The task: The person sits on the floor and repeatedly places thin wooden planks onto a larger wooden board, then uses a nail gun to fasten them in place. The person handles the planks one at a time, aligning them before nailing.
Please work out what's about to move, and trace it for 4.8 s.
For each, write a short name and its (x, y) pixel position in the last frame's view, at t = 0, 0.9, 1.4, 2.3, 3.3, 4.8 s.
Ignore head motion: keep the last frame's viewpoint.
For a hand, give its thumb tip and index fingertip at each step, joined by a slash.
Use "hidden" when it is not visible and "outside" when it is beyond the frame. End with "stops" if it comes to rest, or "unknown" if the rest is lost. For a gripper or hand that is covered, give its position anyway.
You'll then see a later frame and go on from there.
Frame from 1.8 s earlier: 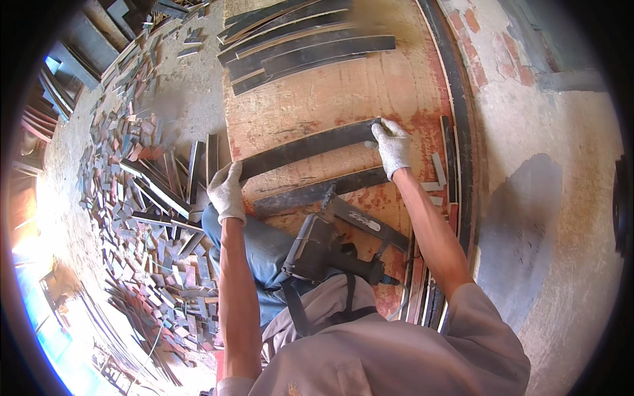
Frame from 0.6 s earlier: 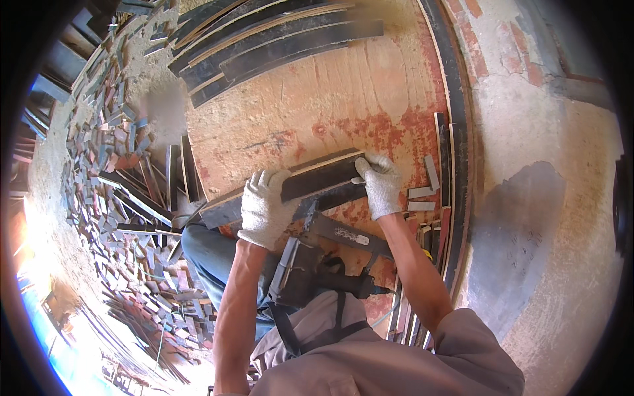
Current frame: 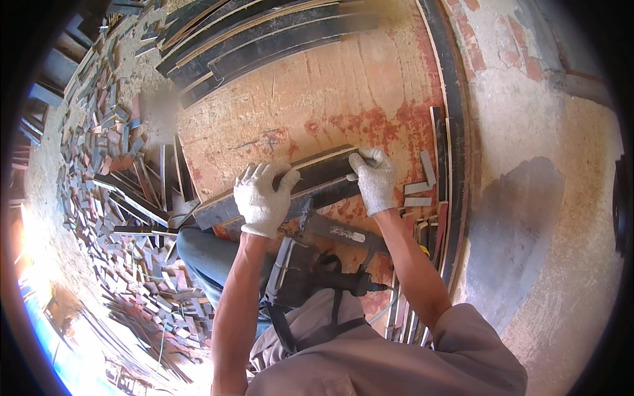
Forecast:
gray pneumatic nail gun: (295, 269) (379, 237) (413, 186) (387, 189) (387, 200) (355, 212)
pair of black-faced planks: (292, 179) (296, 174) (298, 176) (294, 178) (303, 176) (319, 165)
left hand: (296, 177)/(284, 170) (294, 169)/(288, 171) (293, 170)/(286, 172) (293, 167)/(286, 171) (226, 196)/(234, 193) (253, 189)/(264, 188)
right hand: (352, 155)/(354, 149) (371, 272)/(376, 241) (399, 216)/(407, 231) (375, 225)/(373, 222) (375, 234)/(367, 223) (342, 246)/(337, 238)

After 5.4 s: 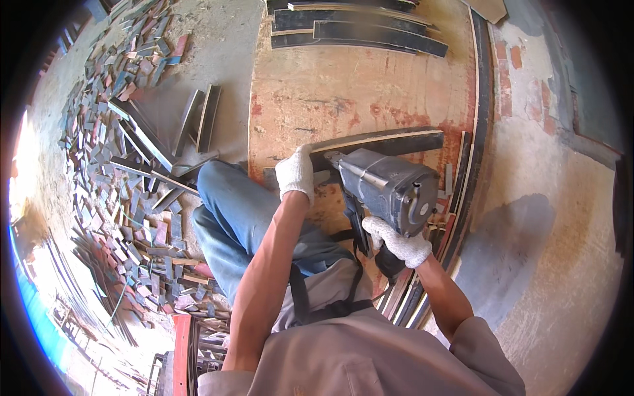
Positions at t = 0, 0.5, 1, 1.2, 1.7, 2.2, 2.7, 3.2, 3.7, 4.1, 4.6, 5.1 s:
gray pneumatic nail gun: (384, 188) (352, 226) (323, 231) stops
pair of black-faced planks: (367, 145) (339, 143) (156, 125) hidden hidden hidden hidden hidden hidden hidden hidden hidden
black-faced wooden plank: (379, 35) (379, 35) (379, 35) (364, 37) (320, 124) (330, 127) (327, 129) (330, 129) (327, 125) (326, 131) hidden hidden
black-faced wooden plank: hidden hidden hidden hidden (352, 23) (352, 23) (352, 23) (341, 37) (331, 108) (323, 106) (332, 117) (329, 121)
left hand: (307, 145)/(315, 150) (263, 138)/(269, 141) (140, 199)/(147, 193) (176, 197)/(170, 191) (259, 138)/(244, 125) (260, 130)/(247, 123) (251, 130)/(245, 128) (254, 130)/(246, 127) (248, 107)/(237, 102) (242, 111)/(235, 110) (237, 112)/(235, 111) (245, 123)/(241, 117)
right hand: (363, 223)/(361, 206) (346, 249)/(364, 214) (419, 75)/(424, 56) (424, 53)/(424, 35) (384, 132)/(384, 126) (395, 138)/(398, 119) (404, 55)/(421, 43) (398, 69)/(407, 64) (391, 119)/(393, 110) (398, 128)/(398, 132) (406, 123)/(408, 114) (396, 121)/(399, 114)

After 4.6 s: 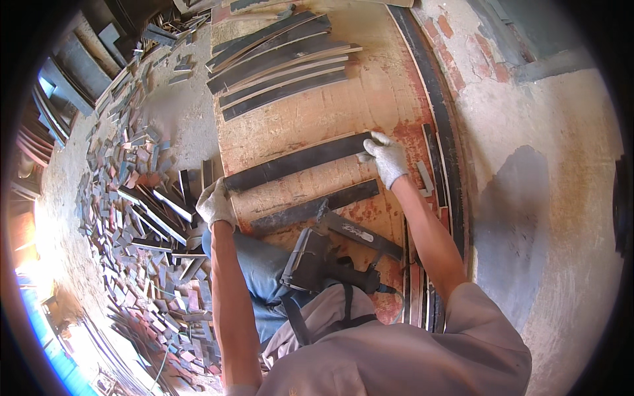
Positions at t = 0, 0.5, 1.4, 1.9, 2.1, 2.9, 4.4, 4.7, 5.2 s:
gray pneumatic nail gun: (312, 259) (312, 259) (312, 259) (312, 259) (312, 259) (312, 259) (396, 169) (389, 167) (380, 173)
black-faced wooden plank: (297, 160) (294, 165) (301, 190) (304, 182) (304, 181) (306, 180) (313, 177) (310, 178) (306, 182)
left hand: (221, 179)/(221, 179) (229, 187)/(225, 183) (233, 210)/(227, 207) (314, 197)/(301, 171) (317, 194)/(304, 173) (314, 173)/(310, 172) (315, 172)/(313, 173) (316, 172)/(312, 172) (281, 174)/(273, 169)
right hand: (365, 142)/(367, 132) (356, 143)/(358, 135) (364, 164)/(366, 160) (364, 162)/(365, 162) (363, 163)/(365, 162) (343, 276)/(353, 239) (391, 206)/(385, 203) (385, 205)/(379, 199) (376, 205)/(370, 202)

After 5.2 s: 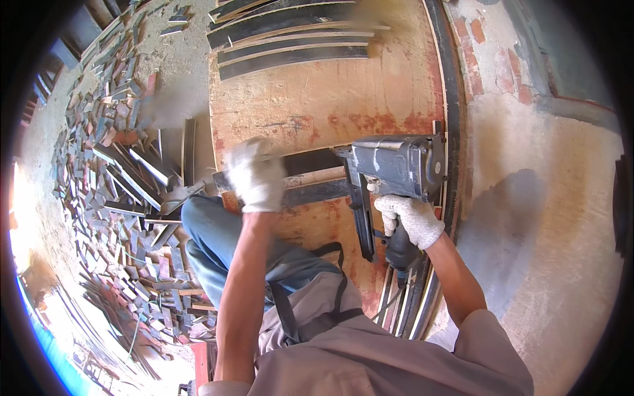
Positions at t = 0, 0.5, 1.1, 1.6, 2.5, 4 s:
gray pneumatic nail gun: (393, 170) (392, 185) (381, 192) (359, 198) (360, 237) (320, 172)
black-faced wooden plank: (309, 193) (309, 193) (309, 193) (309, 193) (309, 193) (292, 117)
black-faced wooden plank: hidden (317, 154) (329, 152) (328, 148) (186, 119) hidden
black-faced wooden plank: (302, 162) (317, 168) (328, 165) (330, 159) (188, 123) hidden
left hand: (275, 149)/(266, 143) (247, 176)/(253, 176) (264, 174)/(271, 177) (268, 173)/(276, 177) (165, 172)/(146, 173) (230, 129)/(227, 116)
right hand: (379, 200)/(372, 196) (378, 217)/(373, 216) (365, 222)/(364, 220) (347, 230)/(351, 235) (356, 267)/(358, 246) (363, 91)/(363, 108)

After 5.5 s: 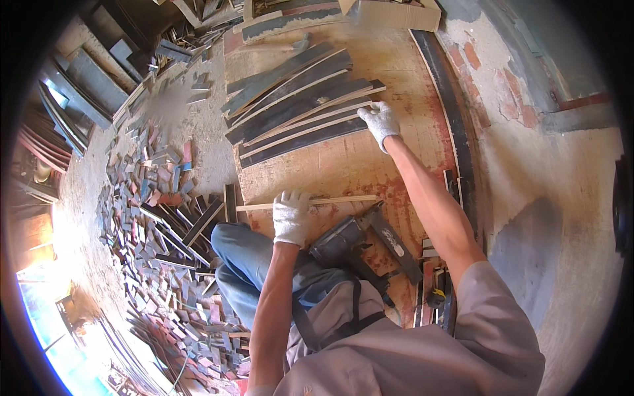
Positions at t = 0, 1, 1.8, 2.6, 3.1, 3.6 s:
black-faced plank with a hole: (307, 111) (310, 120) (322, 212) (314, 204) stops
left hand: (305, 208)/(306, 197) (250, 213)/(236, 207) (242, 212)/(240, 212) (251, 219)/(245, 214) (250, 221)/(243, 215) (250, 225)/(244, 221)
right hand: (359, 110)/(371, 106) (374, 105)/(371, 98) (393, 194)/(391, 188) (382, 186)/(384, 179) stops

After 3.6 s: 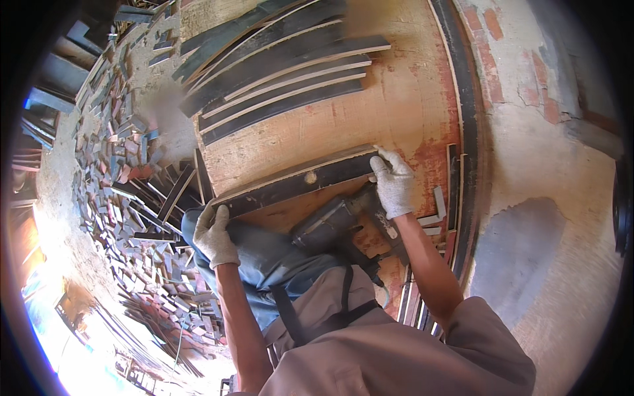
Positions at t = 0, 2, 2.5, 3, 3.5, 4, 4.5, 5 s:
gray pneumatic nail gun: (325, 225) (325, 225) (325, 225) (421, 210) (431, 184) (412, 184) (399, 186) (404, 184)
black-faced wooden plank: (295, 170) (307, 165) (302, 166) (304, 166) (310, 165) (305, 165) stops
black-faced plank with a hole: (298, 184) (305, 179) (301, 180) (302, 178) (309, 177) (303, 178) stops
left hand: (221, 207)/(214, 201) (301, 177)/(295, 174) (298, 172)/(294, 171) (303, 171)/(296, 171) (304, 170)/(298, 173) (305, 170)/(297, 171) (305, 169)/(296, 172) (222, 188)/(221, 201)
right hand: (373, 158)/(374, 148) (370, 161)/(379, 149) (333, 251)/(367, 216) (393, 244)/(397, 241) (412, 214)/(417, 227) (397, 220)/(393, 219) (381, 219)/(375, 216) (387, 215)/(383, 231)

